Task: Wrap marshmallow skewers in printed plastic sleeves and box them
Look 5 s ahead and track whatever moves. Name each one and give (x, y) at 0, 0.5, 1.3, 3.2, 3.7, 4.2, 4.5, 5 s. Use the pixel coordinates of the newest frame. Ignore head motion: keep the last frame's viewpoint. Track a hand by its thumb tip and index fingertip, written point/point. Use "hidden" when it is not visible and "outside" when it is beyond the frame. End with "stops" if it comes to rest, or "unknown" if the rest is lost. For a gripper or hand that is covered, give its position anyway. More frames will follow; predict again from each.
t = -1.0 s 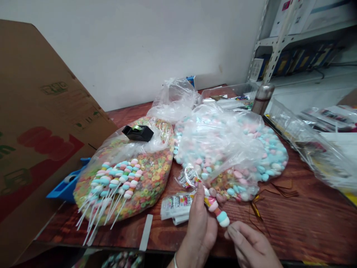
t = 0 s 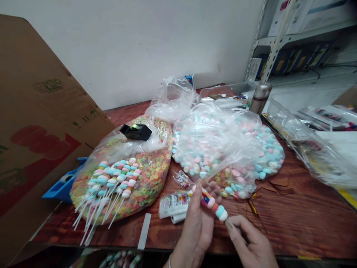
pastel marshmallow skewer: (214, 205) (213, 208) (214, 211) (220, 204) (233, 214) (228, 211) stops
printed clear plastic sleeve: (192, 188) (192, 186) (192, 186) (203, 179) (216, 186) (209, 186) (213, 185) (218, 188)
left hand: (200, 184)/(207, 184) (195, 181)/(203, 185) (198, 182)/(204, 186) (212, 178)/(220, 180) (228, 191)/(236, 198) (211, 176)/(214, 173) (216, 178)/(221, 183) (217, 178)/(222, 183)
right hand: (227, 225)/(224, 233) (227, 227)/(227, 239) (231, 229)/(232, 242) (236, 233)/(230, 226) unknown

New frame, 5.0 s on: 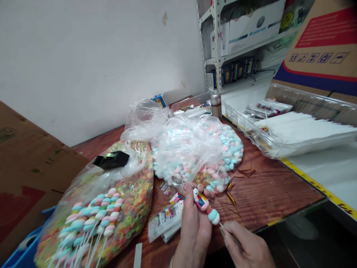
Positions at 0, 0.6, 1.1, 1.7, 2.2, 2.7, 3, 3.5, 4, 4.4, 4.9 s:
pastel marshmallow skewer: (208, 208) (207, 206) (208, 199) (208, 191) (205, 196) (201, 182) (198, 188) (199, 188) (216, 199) (196, 193) (208, 189)
printed clear plastic sleeve: (192, 191) (197, 192) (204, 194) (206, 190) (204, 195) (201, 182) (198, 188) (199, 188) (214, 194) (194, 189) (211, 188)
left hand: (191, 183)/(196, 186) (198, 185)/(205, 193) (206, 186)/(212, 189) (205, 191)/(212, 188) (206, 190)/(211, 191) (221, 202)/(223, 194) (216, 201)/(221, 208) (213, 200)/(214, 198) (223, 217)/(220, 214) (207, 201)/(209, 201) (197, 198)/(204, 193)
right hand: (225, 233)/(224, 243) (226, 234)/(220, 228) (224, 221)/(221, 226) (227, 217)/(224, 227) (222, 217)/(221, 228) (223, 209)/(220, 220) (223, 215)/(222, 227) (224, 216)/(220, 224) (222, 214)/(222, 228) (234, 199)/(230, 202) (243, 174)/(240, 177)

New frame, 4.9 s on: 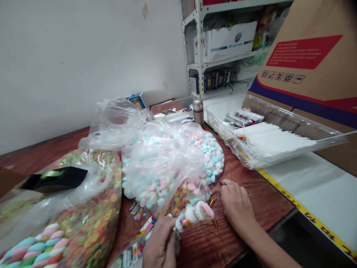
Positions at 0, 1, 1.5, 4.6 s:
pastel marshmallow skewer: (189, 217) (210, 210) (200, 201) hidden
printed clear plastic sleeve: (192, 215) (213, 207) (201, 196) hidden
gold twist tie: (221, 183) (198, 214) (202, 218) hidden
printed clear plastic sleeve: (134, 253) (134, 253) (134, 253) outside
left hand: (175, 233)/(183, 224) (197, 226)/(203, 218) (201, 212)/(204, 213) unknown
right hand: (226, 190)/(223, 193) (208, 233)/(205, 222) (209, 217)/(205, 209) (155, 242)/(152, 229)

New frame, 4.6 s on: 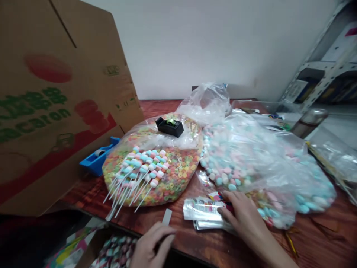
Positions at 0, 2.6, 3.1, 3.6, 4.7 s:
printed clear plastic sleeve: (208, 208) hidden (294, 256) (278, 253) (260, 242)

